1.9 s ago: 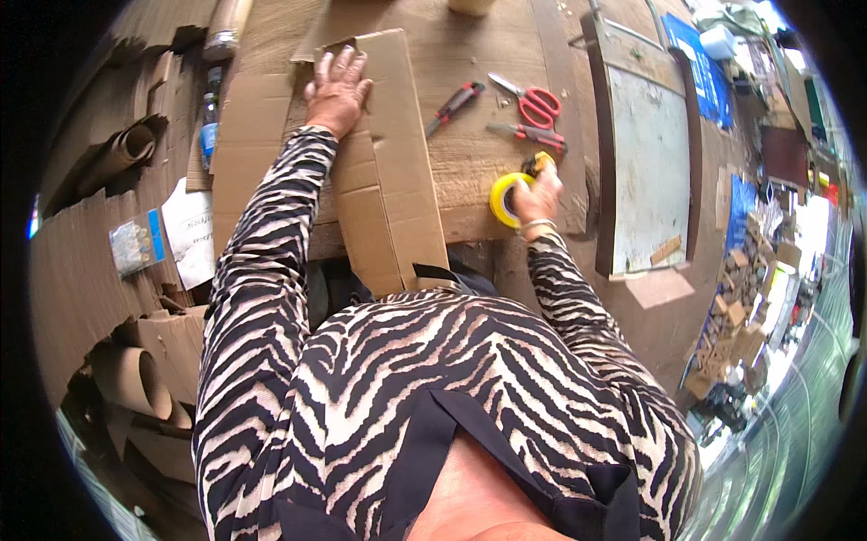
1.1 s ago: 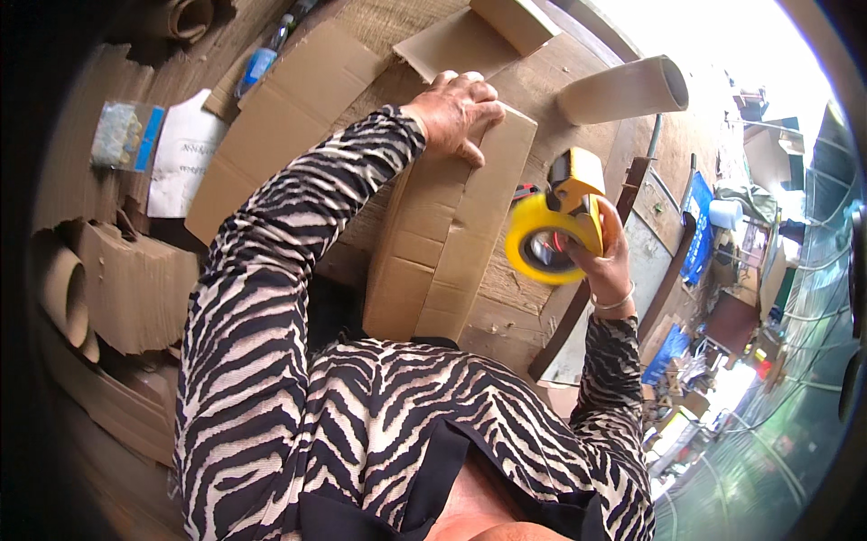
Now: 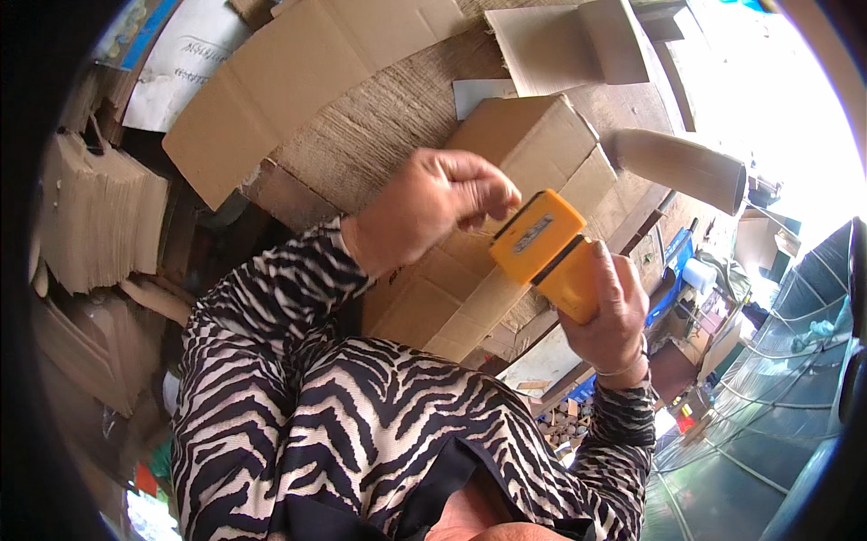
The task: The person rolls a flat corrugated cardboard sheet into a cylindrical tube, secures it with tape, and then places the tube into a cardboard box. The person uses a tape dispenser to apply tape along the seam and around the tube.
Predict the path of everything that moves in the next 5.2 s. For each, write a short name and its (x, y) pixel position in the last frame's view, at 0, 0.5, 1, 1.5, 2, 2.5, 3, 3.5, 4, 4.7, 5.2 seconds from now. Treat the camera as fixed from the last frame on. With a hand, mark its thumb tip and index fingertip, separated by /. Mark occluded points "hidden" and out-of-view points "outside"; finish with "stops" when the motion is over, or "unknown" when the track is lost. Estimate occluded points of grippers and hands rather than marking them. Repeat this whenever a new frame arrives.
yellow tape dispenser: (549, 253) (606, 224) (599, 211) (606, 219) (603, 215) (610, 238) (589, 241) (551, 215) (537, 209) (568, 205) (602, 247)
left hand: (500, 182)/(511, 194) (424, 68)/(423, 78) (463, 121)/(457, 127) (477, 141)/(469, 124) (587, 133)/(598, 120) (572, 166)/(561, 128) (578, 160)/(559, 120) (582, 153)/(562, 115) (580, 154)/(561, 117) (579, 126)/(565, 108) (607, 134)/(611, 120)
right hand: (567, 295)/(591, 239) (623, 264)/(637, 208) (616, 247)/(629, 193) (621, 254)/(633, 203) (613, 256)/(627, 207) (615, 266)/(625, 227) (589, 265)/(607, 239) (548, 239)/(572, 213) (543, 236)/(549, 202) (568, 208)/(583, 183) (586, 262)/(626, 255)

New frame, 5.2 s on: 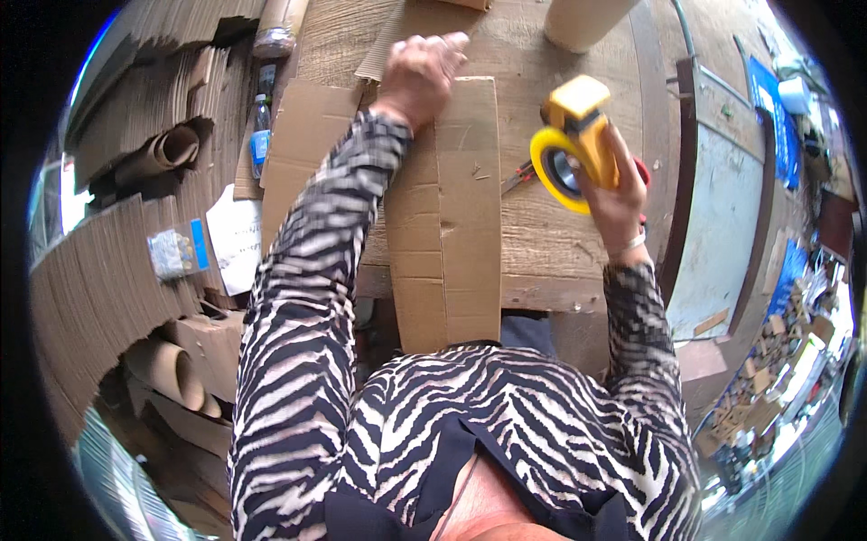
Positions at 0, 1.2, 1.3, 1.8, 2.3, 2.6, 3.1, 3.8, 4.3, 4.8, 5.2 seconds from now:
yellow tape dispenser: (574, 142) (506, 258) (508, 252) (528, 250) (508, 260) (500, 259) (538, 252) (513, 237) (514, 236) (529, 206) (559, 237)
left hand: (463, 61)/(459, 48) (363, 212)/(366, 217) (385, 209)/(389, 213) (427, 216)/(427, 217) (405, 203)/(398, 181) (491, 209)/(502, 172) (489, 219)/(485, 173) (475, 224)/(462, 169) (478, 223)/(463, 169) (476, 217)/(465, 167) (470, 238)/(472, 184)
right hand: (575, 168)/(604, 127) (548, 283)/(504, 242) (549, 280)/(505, 239) (561, 268)/(523, 232) (553, 277)/(509, 244) (552, 278)/(499, 246) (570, 265)/(541, 241) (544, 253)/(515, 228) (543, 248)/(513, 229) (533, 214)/(545, 178) (560, 246)/(585, 213)

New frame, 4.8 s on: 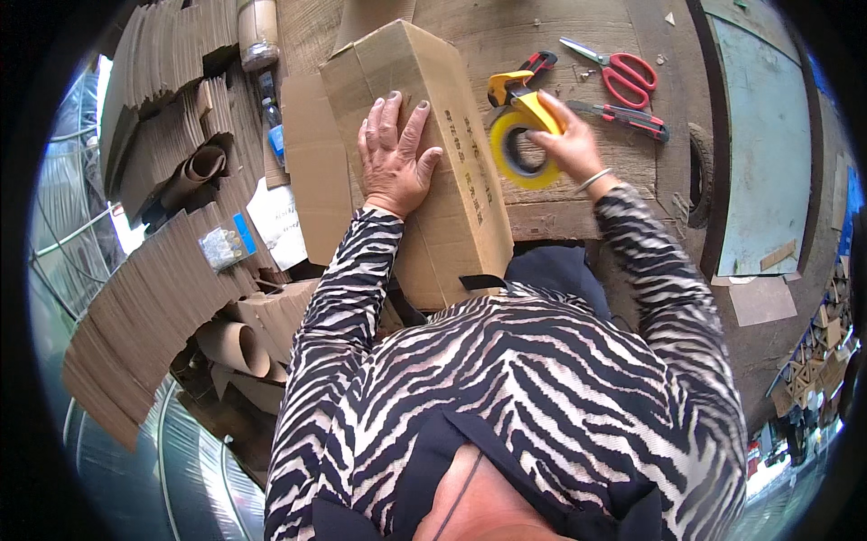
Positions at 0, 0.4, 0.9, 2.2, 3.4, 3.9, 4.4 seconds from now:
yellow tape dispenser: (523, 128) (563, 149) (572, 206) (576, 228) (524, 227) (568, 223) (512, 220)
left hand: (443, 149)/(423, 105) (452, 172)/(434, 119) (415, 163)/(426, 143) (403, 222)/(407, 222) (452, 226)/(424, 195) (465, 223)/(429, 192) (426, 238)/(387, 205)
right hand: (527, 135)/(534, 95) (561, 165)/(583, 123) (555, 276)/(540, 251) (560, 290)/(514, 263) (536, 281)/(499, 261) (603, 261)/(567, 246) (543, 235)/(510, 224)

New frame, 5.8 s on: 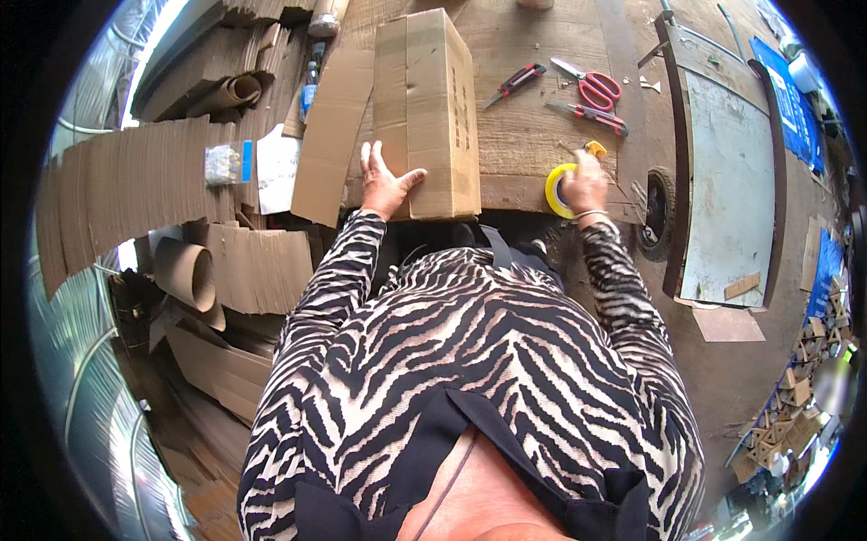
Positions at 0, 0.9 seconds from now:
yellow tape dispenser: (572, 181) (557, 159)
long cardboard box: (425, 119) (324, 3)
left hand: (425, 175)/(373, 140) (340, 115)/(338, 87)
right hand: (564, 168)/(573, 149) (437, 52)/(436, 25)

